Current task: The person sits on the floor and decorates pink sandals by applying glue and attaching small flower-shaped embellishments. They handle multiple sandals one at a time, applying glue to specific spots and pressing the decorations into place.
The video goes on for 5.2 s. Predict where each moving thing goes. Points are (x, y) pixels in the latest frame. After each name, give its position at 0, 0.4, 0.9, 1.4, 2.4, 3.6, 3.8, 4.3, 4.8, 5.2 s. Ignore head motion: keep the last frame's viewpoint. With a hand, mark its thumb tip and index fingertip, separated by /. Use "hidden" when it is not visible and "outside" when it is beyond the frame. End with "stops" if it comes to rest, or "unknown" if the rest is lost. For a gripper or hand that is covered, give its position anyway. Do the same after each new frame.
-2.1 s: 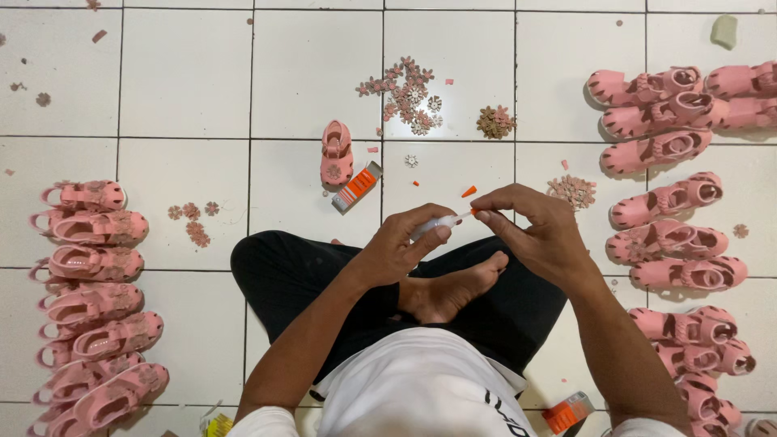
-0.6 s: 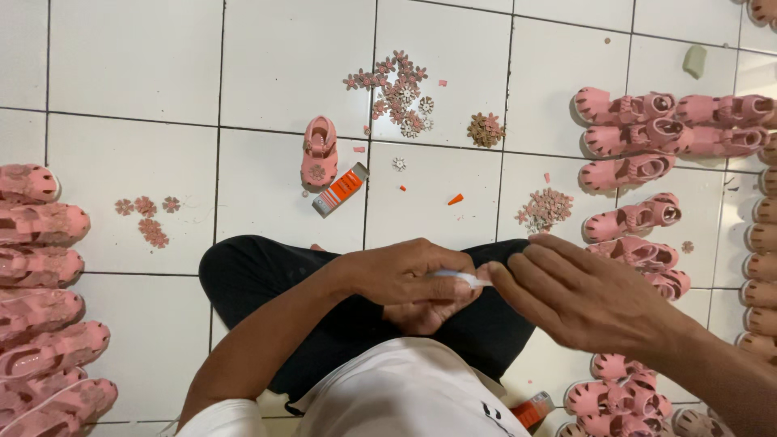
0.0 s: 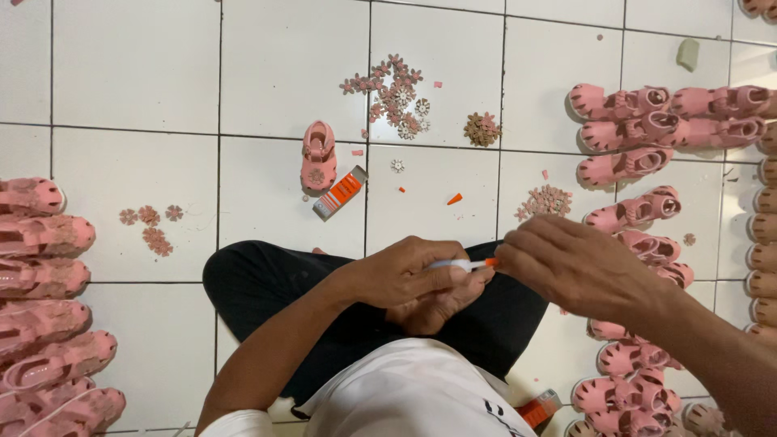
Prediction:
white glue bottle: (452, 266) (442, 243) (443, 236) (448, 215) (456, 194) (358, 199) (340, 200) (313, 217) (308, 224) (326, 221)
small orange cap: (490, 262) (477, 234) (479, 225) hidden hidden (528, 145) stops
left hand: (465, 277)/(464, 285) (458, 248)/(459, 244) (451, 246)/(456, 224) (458, 220)/(456, 202) (461, 199)/(449, 192) (366, 207)/(364, 188) (348, 209)/(344, 189) (322, 224)/(318, 206) (318, 231)/(315, 212) (335, 228)/(332, 211)
right hand: (523, 278)/(508, 254) (502, 237)/(500, 220) (491, 235)/(488, 224) (476, 209)/(479, 202) (480, 194)/(488, 193) (519, 149)/(520, 154) (476, 166)/(482, 162) (359, 189)/(365, 177) (359, 181)/(369, 183) (365, 190)/(379, 183)

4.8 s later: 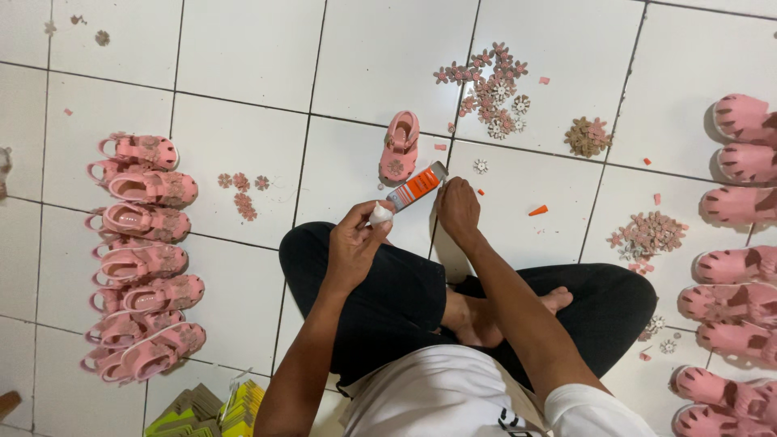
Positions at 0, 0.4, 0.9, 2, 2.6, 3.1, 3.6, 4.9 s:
white glue bottle: (380, 215) (398, 215) (398, 220) (477, 227) (504, 238) (508, 239) (509, 241) (543, 307)
thin clear glue nozzle: hidden hidden (451, 185) hidden (564, 255) (553, 239) (553, 242) (591, 320)
left hand: (388, 224)/(388, 205) (406, 223)/(405, 206) (405, 229)/(406, 214) (484, 239)/(489, 220) (514, 253)/(519, 228) (520, 257)/(528, 227) (518, 260)/(524, 228) (557, 322)/(568, 334)
right hand: (437, 176)/(446, 179) (442, 186)/(457, 181) (452, 183)/(462, 187) (574, 322)/(583, 308) (585, 251)/(593, 233) (575, 225)/(605, 188) (569, 228)/(602, 193) (624, 319)/(624, 302)

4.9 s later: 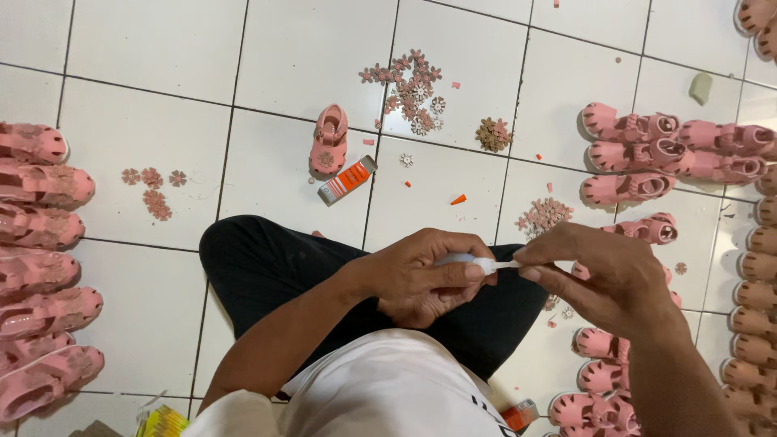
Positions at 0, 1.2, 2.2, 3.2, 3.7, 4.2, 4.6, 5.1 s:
white glue bottle: (467, 263) (450, 243) (434, 190) stops
orange and grey glue box: (347, 180) (347, 180) (373, 207) (383, 243) (363, 245) (350, 246) (384, 237) (383, 240)
orange cone-shaped cap: (458, 199) (458, 199) hidden (405, 242) hidden hidden hidden hidden
thin clear glue nozzle: (506, 265) (493, 225) hidden (423, 208) stops
left hand: (480, 274)/(489, 286) (464, 253)/(472, 229) (382, 219)/(365, 182) (375, 219)/(393, 230) (353, 228)/(380, 246) (332, 219)/(364, 238) (374, 213)/(395, 229) (374, 207)/(398, 239)
right hand: (532, 269)/(530, 253) (450, 254)/(455, 241) (426, 187)/(436, 179) (404, 253)/(408, 236) (378, 255)/(374, 235) (398, 210)/(394, 197) (399, 238)/(403, 219) (531, 167)/(546, 155)

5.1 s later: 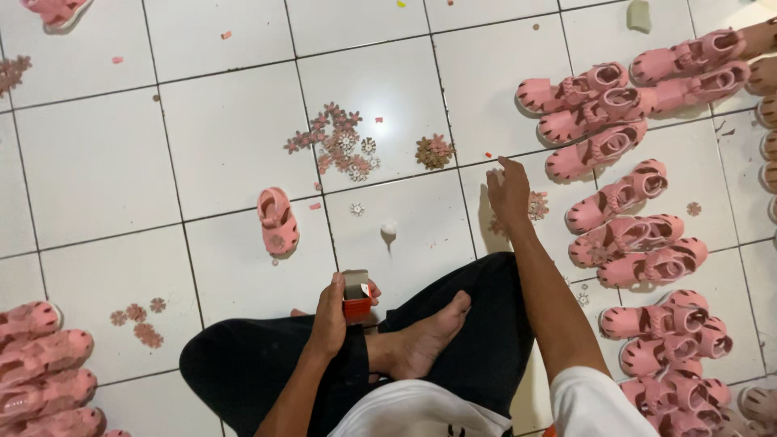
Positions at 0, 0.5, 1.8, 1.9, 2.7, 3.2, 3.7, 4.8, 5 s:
orange and grey glue box: (356, 299) (392, 258) (388, 336) (385, 336) (385, 341) (393, 330) (330, 333) (577, 418) outside
left hand: (333, 273)/(371, 291) (374, 231)/(406, 255) (369, 291)/(408, 292) (372, 291)/(407, 293) (374, 292)/(406, 297) (394, 295)/(408, 286) (347, 343)/(321, 311) (512, 368)/(536, 344) (514, 380)/(534, 363)
right hand: (485, 167)/(496, 148) (476, 167)/(478, 165) (404, 308)/(400, 295) (402, 314)/(399, 299) (401, 320)/(397, 308) (411, 327)/(399, 309) (342, 325)/(328, 306) (577, 435)/(598, 427) outside

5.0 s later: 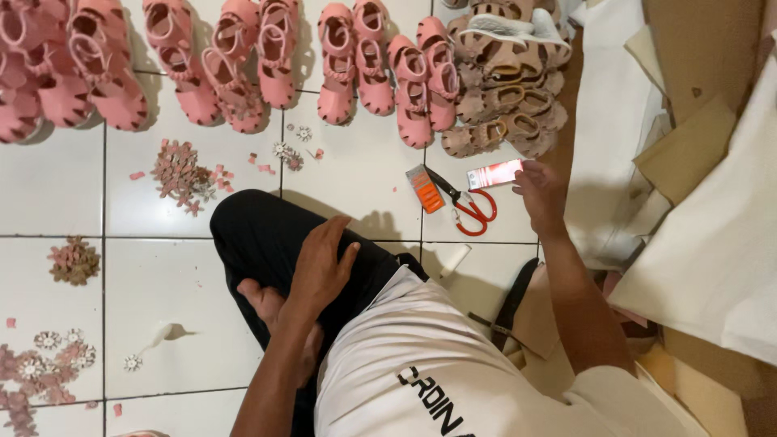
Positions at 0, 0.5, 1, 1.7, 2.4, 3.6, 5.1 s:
white glue bottle: (171, 331) (171, 331) (171, 331) (171, 331) (171, 331) (171, 331) (163, 382)
pink sandal with flower: (143, 433) (143, 433) (143, 433) (143, 433) (143, 433) (190, 412) (204, 378)
red-handled scissors: (463, 203) (463, 203) (461, 201) (440, 225) stops
left hand: (356, 244)/(346, 217) (371, 241)/(364, 218) (388, 233)/(384, 208) (406, 221)/(397, 196) (177, 421)/(151, 429) outside/(156, 417) (172, 413)/(181, 367)
right hand: (515, 168)/(521, 157) (524, 171)/(532, 171) (447, 222)/(458, 203) (468, 180)/(474, 165) (228, 333)/(211, 327) (197, 338)/(161, 307) (175, 368)/(152, 368)

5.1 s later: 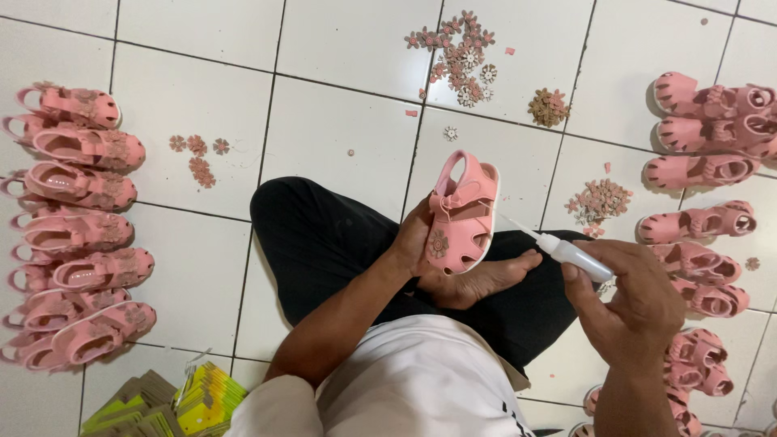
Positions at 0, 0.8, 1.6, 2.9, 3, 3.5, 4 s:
pink sandal with flower: (461, 215) (473, 222) (478, 228) stops

